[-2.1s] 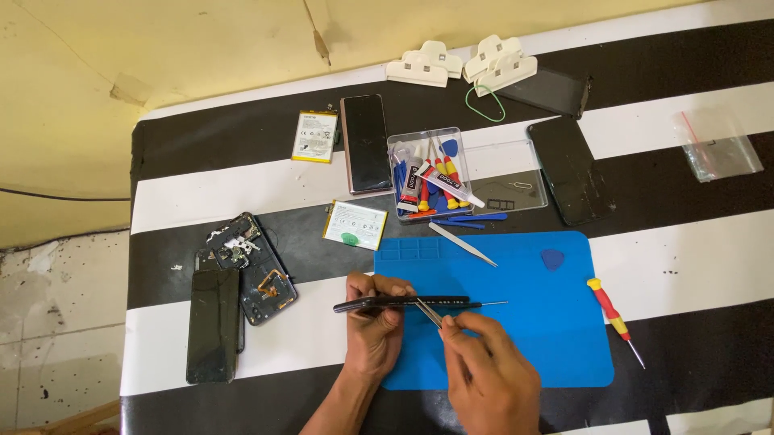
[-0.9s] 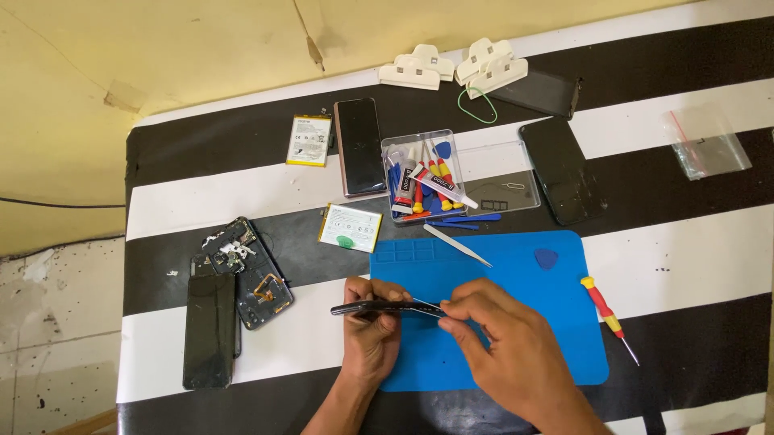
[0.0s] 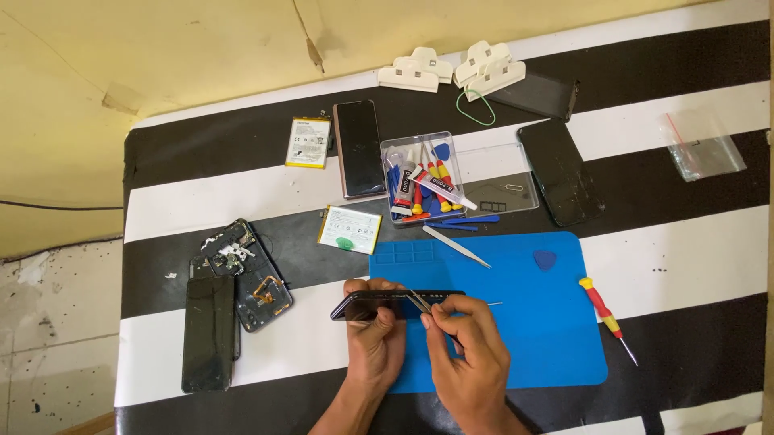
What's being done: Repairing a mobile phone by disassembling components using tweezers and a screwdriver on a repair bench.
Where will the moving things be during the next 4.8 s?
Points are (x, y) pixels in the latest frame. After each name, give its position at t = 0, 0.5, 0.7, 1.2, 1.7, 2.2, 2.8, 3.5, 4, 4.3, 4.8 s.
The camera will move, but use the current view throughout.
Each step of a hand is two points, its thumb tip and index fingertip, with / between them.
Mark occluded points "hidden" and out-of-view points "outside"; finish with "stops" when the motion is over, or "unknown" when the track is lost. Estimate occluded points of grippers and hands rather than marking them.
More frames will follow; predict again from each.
black smartphone: (397, 301) (399, 302) (396, 304) (395, 304) (397, 305) (401, 305) (403, 304) (403, 306) (418, 285) stops
thin metal tweezers with open prongs: (426, 309) (432, 305) (433, 306) (428, 308) (423, 309) (425, 312) (439, 349) stops
left hand: (385, 312)/(363, 295) (389, 312)/(368, 295) (388, 314)/(367, 297) (387, 314)/(368, 297) (389, 312)/(368, 298) (390, 313)/(372, 304) (385, 311)/(368, 293) (392, 316)/(379, 301) (397, 286)/(403, 284) (393, 285)/(402, 283) (402, 286)/(397, 271)
right hand: (425, 320)/(433, 324) (430, 319)/(435, 321) (429, 319)/(438, 319) (427, 319)/(436, 325) (421, 318)/(431, 324) (423, 322)/(432, 320) (455, 335)/(467, 310) (409, 302)/(414, 302) (413, 287)/(417, 280) (426, 278)/(414, 278) (424, 290)/(425, 274)

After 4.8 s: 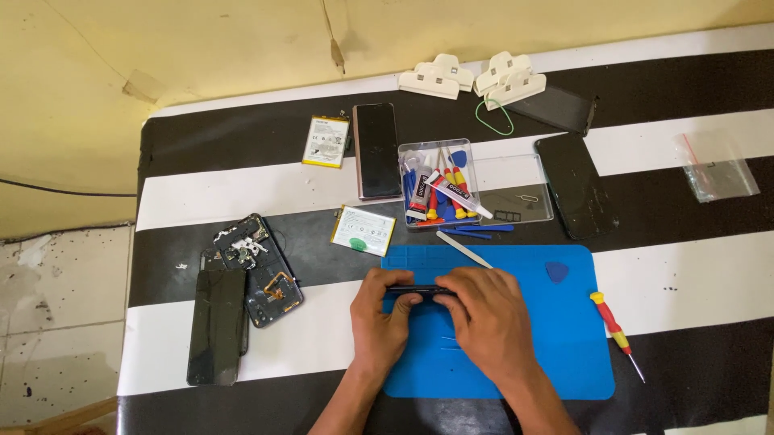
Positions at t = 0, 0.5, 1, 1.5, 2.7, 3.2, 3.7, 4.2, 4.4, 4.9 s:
black smartphone: (428, 290) (439, 292) (439, 292) (432, 289) (446, 292) (440, 293) (450, 322) (442, 314) (441, 317) (452, 306)
left hand: (414, 290)/(410, 276) (421, 291)/(420, 284) (418, 290)/(420, 285) (409, 291)/(411, 281) (425, 293)/(425, 286) (419, 295)/(415, 285) (426, 310)/(406, 276) (413, 294)/(412, 290) (414, 295)/(412, 292) (407, 304)/(412, 259)
right hand: (437, 296)/(439, 280) (454, 299)/(455, 280) (453, 299)/(454, 283) (433, 293)/(437, 282) (463, 297)/(466, 284) (464, 297)/(463, 281) (484, 310)/(497, 293) (493, 303)/(482, 276) (484, 301)/(476, 285) (506, 284)/(496, 273)

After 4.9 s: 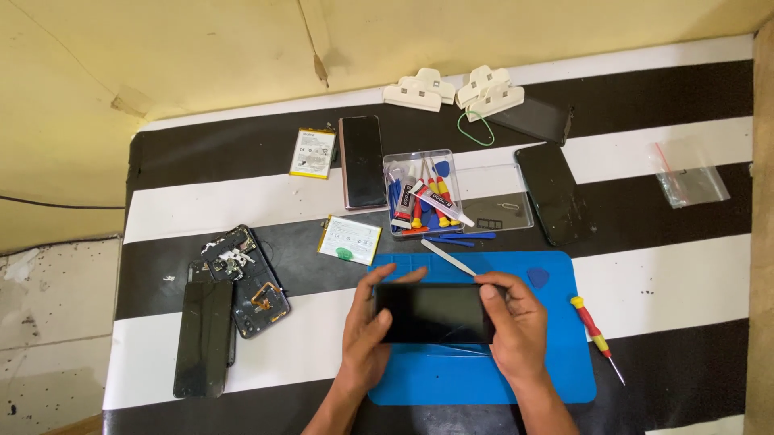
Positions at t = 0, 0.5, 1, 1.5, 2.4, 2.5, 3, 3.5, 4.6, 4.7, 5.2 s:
black smartphone: (435, 313) (421, 304) (383, 316) (377, 315) (378, 324) (378, 325) (382, 329) (389, 339) (392, 331) (393, 332) (388, 337)
left hand: (389, 312)/(396, 267) (386, 328)/(382, 259) (356, 319)/(367, 281) (354, 312)/(363, 282) (337, 303)/(372, 291) (340, 303)/(374, 296) (346, 304)/(383, 301) (369, 295)/(402, 306) (387, 292)/(405, 297) (389, 292)/(406, 299) (388, 293)/(410, 304)
right hand: (488, 290)/(479, 279) (466, 308)/(469, 279) (387, 384)/(415, 290) (398, 350)/(415, 288) (421, 323)/(413, 307) (419, 326)/(412, 319) (420, 329)/(432, 343) (423, 341)/(438, 350) (421, 334)/(433, 340) stops

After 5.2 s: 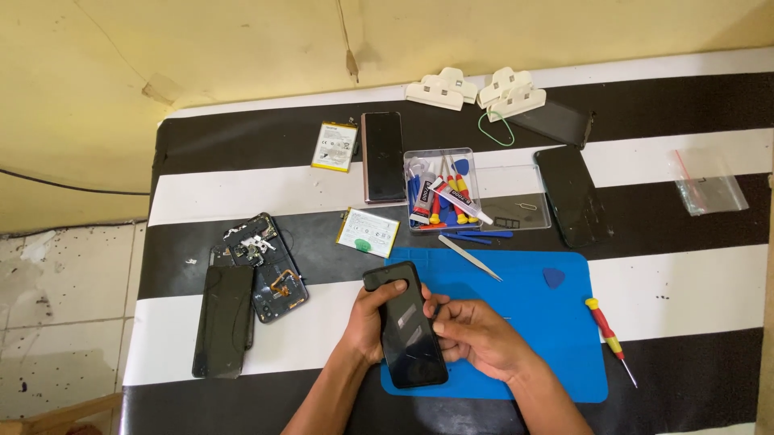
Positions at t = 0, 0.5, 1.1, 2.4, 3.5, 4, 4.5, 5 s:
left hand: (407, 282)/(428, 294) (404, 286)/(430, 301) (414, 294)/(433, 304) (411, 296)/(433, 295) (383, 285)/(410, 286) (376, 284)/(403, 283) (383, 284)/(409, 283) (397, 284)/(421, 287)
right hand: (434, 325)/(445, 334) (436, 337)/(440, 345) (435, 334)/(440, 340) (432, 309)/(441, 331) (431, 319)/(404, 302) (435, 322)/(404, 294) (432, 314)/(402, 304) (435, 311)/(415, 307)

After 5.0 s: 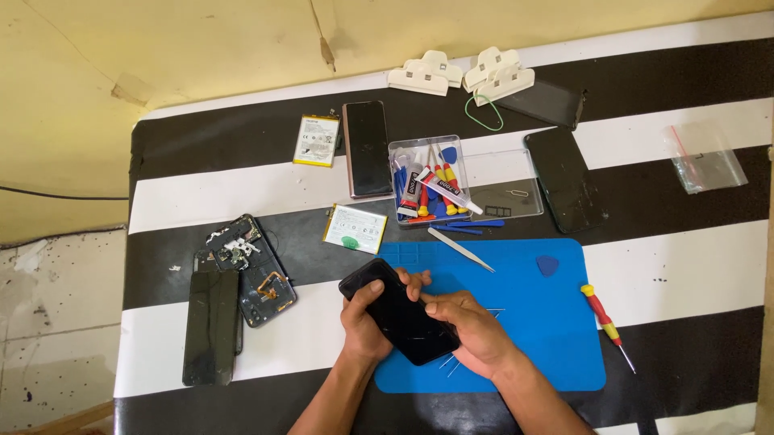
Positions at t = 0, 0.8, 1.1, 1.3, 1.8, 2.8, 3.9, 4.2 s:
black smartphone: (400, 312) (398, 314) (398, 313) (395, 310) (394, 312) (434, 278) (428, 279) (426, 279)
left hand: (382, 284)/(408, 285) (371, 283)/(398, 284) (379, 283)/(405, 286) (373, 282)/(399, 278) (369, 282)/(397, 278) (417, 288)/(412, 262) (424, 278)/(427, 272) (422, 273)/(428, 278)
right hand: (425, 307)/(405, 303) (429, 315)/(399, 302) (423, 316)/(408, 322) (427, 317)/(392, 309) (433, 327)/(394, 309) (467, 286)/(450, 269) (459, 284)/(446, 270) (460, 281)/(445, 270)

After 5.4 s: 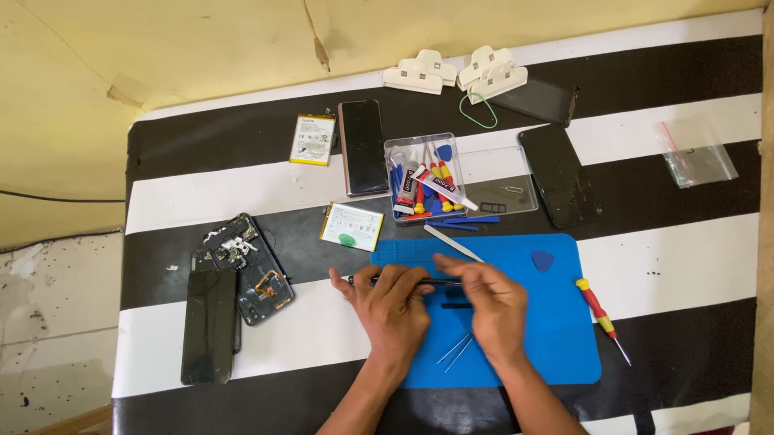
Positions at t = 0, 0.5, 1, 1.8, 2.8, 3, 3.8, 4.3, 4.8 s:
left hand: (420, 273)/(426, 279) (413, 276)/(425, 279) (409, 275)/(423, 274) (414, 274)/(425, 279) (415, 274)/(423, 275) (417, 274)/(422, 274) (417, 285)/(424, 271) (401, 278)/(422, 280) (381, 277)/(356, 242)
right hand: (463, 269)/(444, 268) (444, 281)/(438, 279) (430, 285)/(430, 277) (454, 272)/(445, 260) (465, 270)/(458, 270) (454, 279)/(455, 260) (436, 283)/(435, 273) (434, 284)/(433, 279) (432, 284)/(432, 273)

